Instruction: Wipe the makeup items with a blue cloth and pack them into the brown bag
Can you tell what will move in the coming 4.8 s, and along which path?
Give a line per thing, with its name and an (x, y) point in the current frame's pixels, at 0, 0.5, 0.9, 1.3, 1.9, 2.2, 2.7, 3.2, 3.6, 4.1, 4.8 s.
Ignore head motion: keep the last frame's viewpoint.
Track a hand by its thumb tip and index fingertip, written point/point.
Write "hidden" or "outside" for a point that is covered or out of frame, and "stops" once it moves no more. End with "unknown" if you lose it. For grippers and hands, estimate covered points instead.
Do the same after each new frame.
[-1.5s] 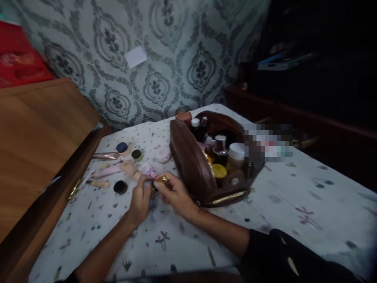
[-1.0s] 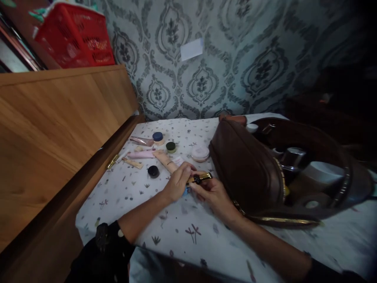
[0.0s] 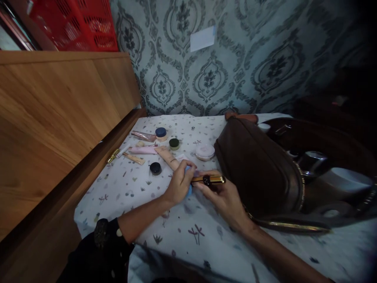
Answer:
blue cloth: (189, 187) (149, 179) (178, 141) (178, 144) (190, 171) (182, 194) (195, 201) (192, 198) (195, 183) (199, 190) (261, 211)
small gold-capped bottle: (207, 179) (209, 170) (203, 174) (204, 176) (203, 172) (203, 171) (203, 171) (203, 171) (203, 171) (203, 171) hidden
green jar with dark lid: (174, 144) (174, 144) (177, 145) (182, 147) (198, 175) (191, 183) (195, 174) (194, 176) (200, 175) (194, 189) (233, 169)
left hand: (195, 166)/(196, 171) (180, 173)/(173, 176) (179, 144)/(175, 139) (182, 151)/(182, 141) (199, 174)/(204, 166) (196, 164)/(199, 168) (201, 175)/(199, 165) (197, 170)/(198, 173) (210, 189)/(201, 159) (199, 186)/(209, 182) (274, 130)/(271, 142)
right hand: (196, 182)/(198, 179) (201, 171)/(200, 163) (203, 179)/(194, 168) (201, 177)/(197, 167) (196, 181)/(195, 172) (192, 194)/(192, 174) (200, 178)/(198, 173) (195, 184)/(196, 177) (199, 176)/(196, 168) (206, 194)/(191, 182) (261, 189)/(278, 150)

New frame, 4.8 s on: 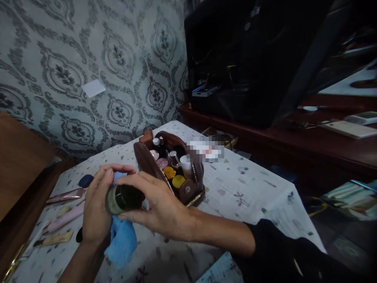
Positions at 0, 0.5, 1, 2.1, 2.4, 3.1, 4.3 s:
blue cloth: (121, 238) (138, 202) (135, 206) (125, 217) (137, 197) (145, 227) (135, 199)
green jar with dark lid: (124, 198) (148, 175) (145, 183) (136, 214) (137, 218) (141, 206) (157, 183)
left hand: (114, 168)/(124, 172) (148, 154)/(154, 153) (147, 158)/(157, 158) (142, 178)/(154, 178) (140, 182)/(152, 180) (147, 186)/(153, 180) (127, 201)/(142, 184)
right hand: (115, 220)/(111, 186) (148, 186)/(139, 164) (145, 195)/(135, 173) (135, 230)/(124, 207) (136, 234)/(124, 213) (138, 223)/(130, 196) (155, 194)/(155, 165)

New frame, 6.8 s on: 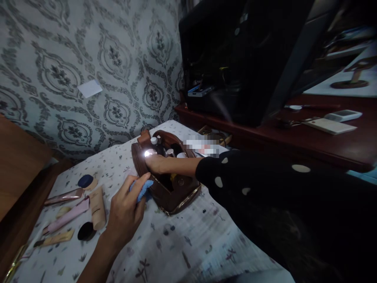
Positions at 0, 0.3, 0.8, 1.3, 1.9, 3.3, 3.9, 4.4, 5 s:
blue cloth: (143, 189) (144, 188) (144, 188) (142, 187) (124, 197) (108, 217) (108, 219) (110, 220) (110, 222)
small gold-capped bottle: hidden hidden hidden (137, 205) (137, 205) (119, 214) (114, 213) (114, 212) (122, 202)
left hand: (141, 191)/(150, 175) (140, 192)/(151, 175) (140, 191)/(150, 174) (136, 190)/(151, 173) (121, 203)/(131, 187) (111, 201)/(117, 201) (104, 196)/(111, 206) (103, 196)/(113, 204) (110, 200)/(117, 202)

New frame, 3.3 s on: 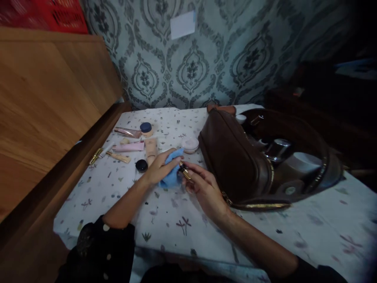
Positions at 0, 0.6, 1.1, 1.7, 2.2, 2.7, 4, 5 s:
blue cloth: (172, 168) (168, 169) (169, 171) (172, 174) (173, 173) (177, 177) (228, 165) (236, 158)
small gold-capped bottle: (185, 172) (179, 169) (179, 168) (187, 164) (188, 162) (190, 167) (276, 191) (245, 111)
left hand: (182, 156)/(182, 160) (173, 148)/(173, 160) (172, 147)/(174, 159) (182, 156)/(181, 160) (183, 159)/(180, 155) (185, 156)/(184, 165) (260, 141)/(271, 135) (231, 150)/(250, 148)
right hand: (185, 169)/(181, 163) (175, 171)/(176, 168) (181, 167)/(179, 167) (194, 159)/(189, 156) (200, 159)/(194, 155) (188, 168)/(186, 163) (269, 196)/(260, 182) (254, 114)/(246, 109)

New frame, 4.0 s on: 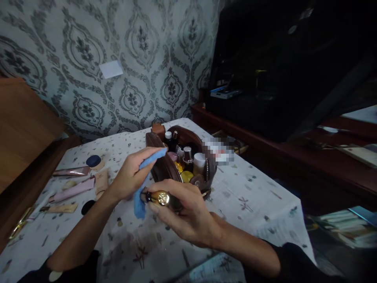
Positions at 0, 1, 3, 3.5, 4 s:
blue cloth: (143, 185) (154, 174) (154, 175) (156, 174) (79, 201)
small gold-capped bottle: (158, 198) (161, 133) hidden hidden hidden
long pink tube with silver cap: (73, 190) (73, 190) (73, 190) (73, 190) (85, 184)
left hand: (157, 159)/(167, 152) (150, 169)/(162, 163) (151, 169)/(162, 163) (155, 168)/(166, 157) (81, 185)/(87, 177)
right hand: (151, 206)/(146, 196) (164, 135)/(160, 133) unknown

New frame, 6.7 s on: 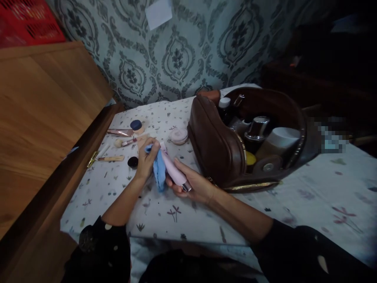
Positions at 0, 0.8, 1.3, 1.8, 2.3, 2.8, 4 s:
blue cloth: (158, 167) (169, 159) (166, 174) (149, 171) (150, 173) (144, 169) (138, 174)
long pink tube with silver cap: (174, 171) (166, 162) (171, 149) (158, 155) (160, 156) (155, 155) (146, 171)
left hand: (158, 140)/(159, 149) (175, 162)/(165, 144) (173, 174)/(164, 160) (142, 155)/(148, 158) (147, 157)/(150, 154) (140, 155)/(144, 152) (133, 152)/(133, 165)
right hand: (169, 157)/(167, 173) (168, 158)/(171, 159) (170, 146)/(178, 141) (167, 152)/(171, 147) (171, 149)/(175, 148) (172, 150)/(173, 150) (152, 181)/(158, 183)

